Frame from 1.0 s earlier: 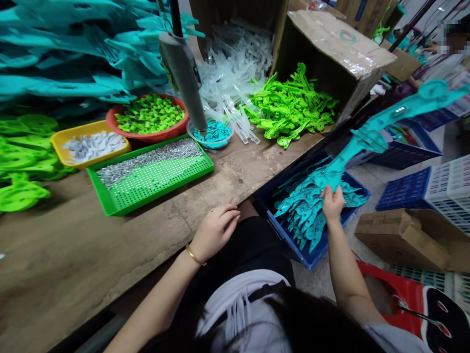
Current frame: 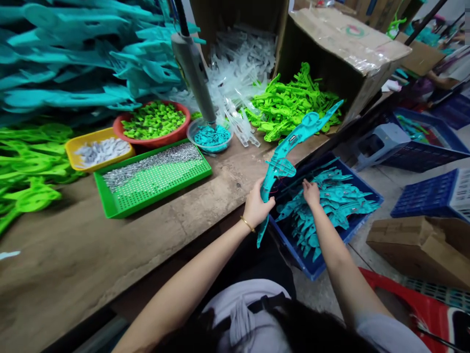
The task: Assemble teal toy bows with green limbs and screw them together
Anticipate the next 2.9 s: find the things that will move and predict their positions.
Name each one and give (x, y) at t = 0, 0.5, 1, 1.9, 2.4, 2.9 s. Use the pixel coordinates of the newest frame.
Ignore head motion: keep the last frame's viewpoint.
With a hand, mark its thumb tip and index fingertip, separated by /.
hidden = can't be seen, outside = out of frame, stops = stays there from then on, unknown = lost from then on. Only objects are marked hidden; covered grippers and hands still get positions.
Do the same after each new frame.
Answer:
teal toy bow half: (280, 164) (286, 166) (242, 156) (163, 212) (158, 210) (152, 213)
left hand: (272, 198)/(267, 180) (278, 197)/(273, 180) (236, 191)/(226, 171) (140, 247)/(141, 229) (123, 242)/(134, 238) (44, 272)/(79, 275)
right hand: (301, 182)/(303, 181) (321, 182)/(313, 183) (332, 203)/(314, 197) (177, 192)/(177, 190) (197, 181)/(196, 178) (197, 182)/(197, 178)

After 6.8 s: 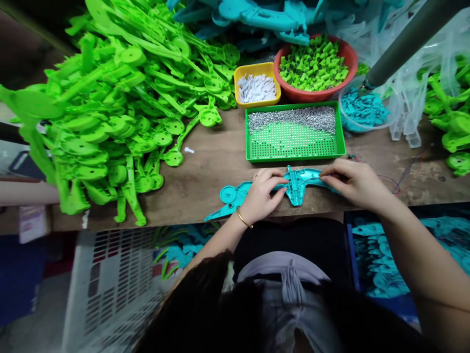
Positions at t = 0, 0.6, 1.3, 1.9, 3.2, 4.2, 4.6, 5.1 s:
teal toy bow half: (296, 183) (297, 183) (296, 182) (296, 183) (298, 184) (296, 184) (294, 184) (285, 186)
left hand: (285, 188)/(288, 185) (287, 191)/(288, 187) (287, 191)/(287, 187) (288, 191)/(287, 188) (290, 187)/(292, 180) (282, 187)/(285, 187) (286, 190)/(283, 187) (261, 188)/(260, 191)
right hand: (324, 178)/(321, 180) (312, 176)/(315, 178) (314, 176)/(315, 178) (320, 177)/(316, 178) (311, 185)/(312, 187) (314, 179)/(315, 180) (301, 184)/(304, 187) (303, 192)/(292, 191)

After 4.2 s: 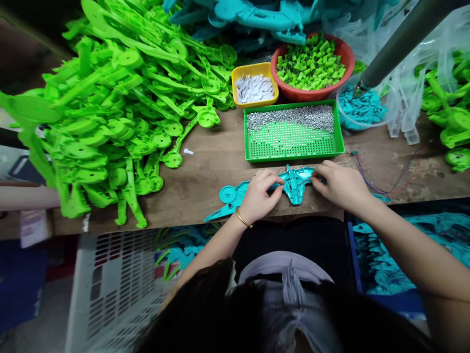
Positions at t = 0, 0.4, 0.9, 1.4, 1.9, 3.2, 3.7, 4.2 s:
teal toy bow half: (295, 182) (293, 183) (283, 186) (283, 187) (282, 186) (332, 182) stops
left hand: (282, 186)/(284, 186) (286, 190)/(283, 187) (261, 187)/(260, 190) (257, 186)/(256, 189) (254, 182)/(252, 187) (192, 191)/(188, 194) (187, 192)/(185, 193) (222, 144)/(218, 140)
right hand: (313, 178)/(315, 179) (300, 183)/(304, 186) (303, 191)/(292, 190) (300, 193)/(290, 190) (298, 195)/(291, 192) (357, 162)/(367, 141) unknown

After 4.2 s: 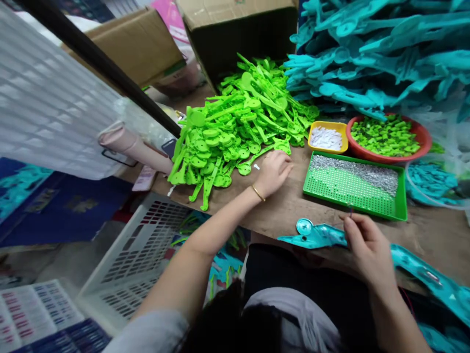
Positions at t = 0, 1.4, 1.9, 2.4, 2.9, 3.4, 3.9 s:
green bow limb: (258, 155) (285, 210) (286, 210) (290, 212) (286, 211) stops
left hand: (298, 175)/(294, 171) (313, 237)/(315, 219) (280, 218)/(284, 214) (269, 196)/(271, 199) (273, 196)/(273, 200) (274, 197)/(273, 199) (271, 203)/(275, 200)

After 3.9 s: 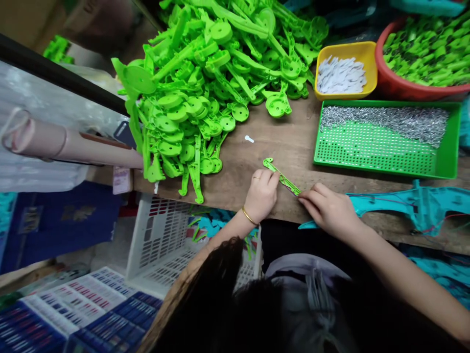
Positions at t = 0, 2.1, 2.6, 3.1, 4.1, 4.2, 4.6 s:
green bow limb: (291, 185) (282, 182) (287, 187) (285, 189) (292, 188) stops
left hand: (277, 180)/(279, 175) (273, 190)/(280, 173) (276, 192)/(285, 177) (276, 193)/(287, 178) (281, 179)/(280, 178) (286, 180)/(280, 178) (290, 180)/(282, 176)

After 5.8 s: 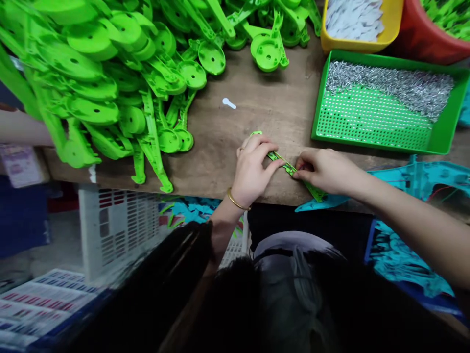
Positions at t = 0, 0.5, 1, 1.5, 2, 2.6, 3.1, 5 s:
teal toy bow half: (415, 176) (415, 176) (415, 176) (415, 176) (415, 176) (421, 177) (424, 173) (422, 180)
green bow limb: (289, 169) (289, 170) (292, 174) (289, 171) (293, 173) (286, 168) (284, 167) (299, 172)
left hand: (283, 161)/(277, 153) (284, 166)/(286, 160) (300, 189)/(309, 186) (301, 192)/(312, 185) (301, 192)/(313, 184) (348, 203)/(346, 180) (346, 203)/(345, 182) (256, 151)/(260, 139)
right hand: (294, 175)/(299, 173) (310, 190)/(306, 187) (322, 187)/(321, 187) (321, 181)/(322, 184) (345, 183)/(344, 182) (356, 184)/(344, 180) (357, 175)/(355, 177) unknown

